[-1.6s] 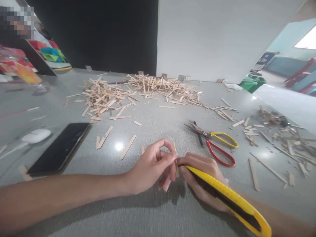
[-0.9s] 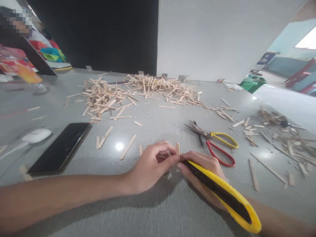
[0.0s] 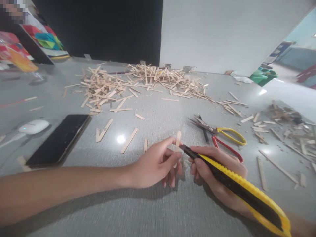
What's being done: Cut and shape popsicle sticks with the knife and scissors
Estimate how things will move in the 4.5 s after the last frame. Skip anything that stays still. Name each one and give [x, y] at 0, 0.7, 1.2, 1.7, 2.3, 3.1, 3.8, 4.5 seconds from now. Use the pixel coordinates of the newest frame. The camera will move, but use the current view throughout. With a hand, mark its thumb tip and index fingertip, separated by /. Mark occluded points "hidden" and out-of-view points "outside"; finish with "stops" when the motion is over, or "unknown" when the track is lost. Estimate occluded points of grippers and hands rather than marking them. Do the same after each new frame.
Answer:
yellow utility knife: [234, 185] [232, 187] [233, 189] [238, 186] [234, 184] [232, 191] [227, 194] [216, 181]
left hand: [186, 153]/[183, 155] [186, 155]/[182, 157] [187, 155]/[180, 159] [186, 154]/[182, 157] [184, 157]/[182, 156] [184, 157]/[179, 157] [187, 154]/[182, 151] [176, 147]/[176, 157]
right hand: [194, 160]/[191, 153] [194, 161]/[188, 156] [193, 161]/[187, 157] [196, 158]/[190, 155] [194, 160]/[189, 156] [192, 160]/[186, 157] [189, 167]/[181, 159] [197, 153]/[189, 142]

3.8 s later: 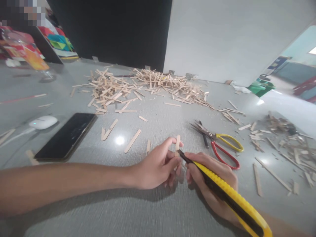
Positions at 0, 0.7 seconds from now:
yellow utility knife: [225, 192] [214, 182]
left hand: [189, 155]/[184, 152] [179, 148]/[179, 157]
right hand: [190, 167]/[183, 159] [198, 155]/[191, 144]

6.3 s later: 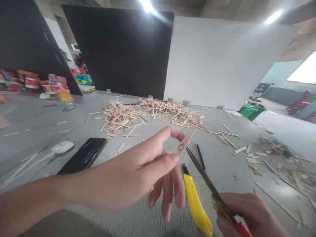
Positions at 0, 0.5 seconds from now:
left hand: [184, 152]/[191, 145] [188, 156]/[201, 160]

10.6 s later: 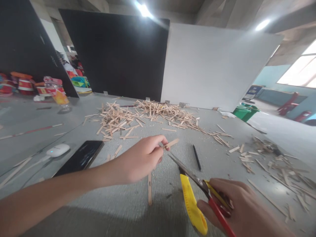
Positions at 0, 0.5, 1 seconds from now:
red and yellow handled scissors: [205, 189] [209, 188] [213, 187]
wooden popsicle stick: [166, 147] [173, 148] [173, 148]
left hand: [163, 149]/[168, 155] [169, 151]/[175, 151] [169, 151]/[177, 154]

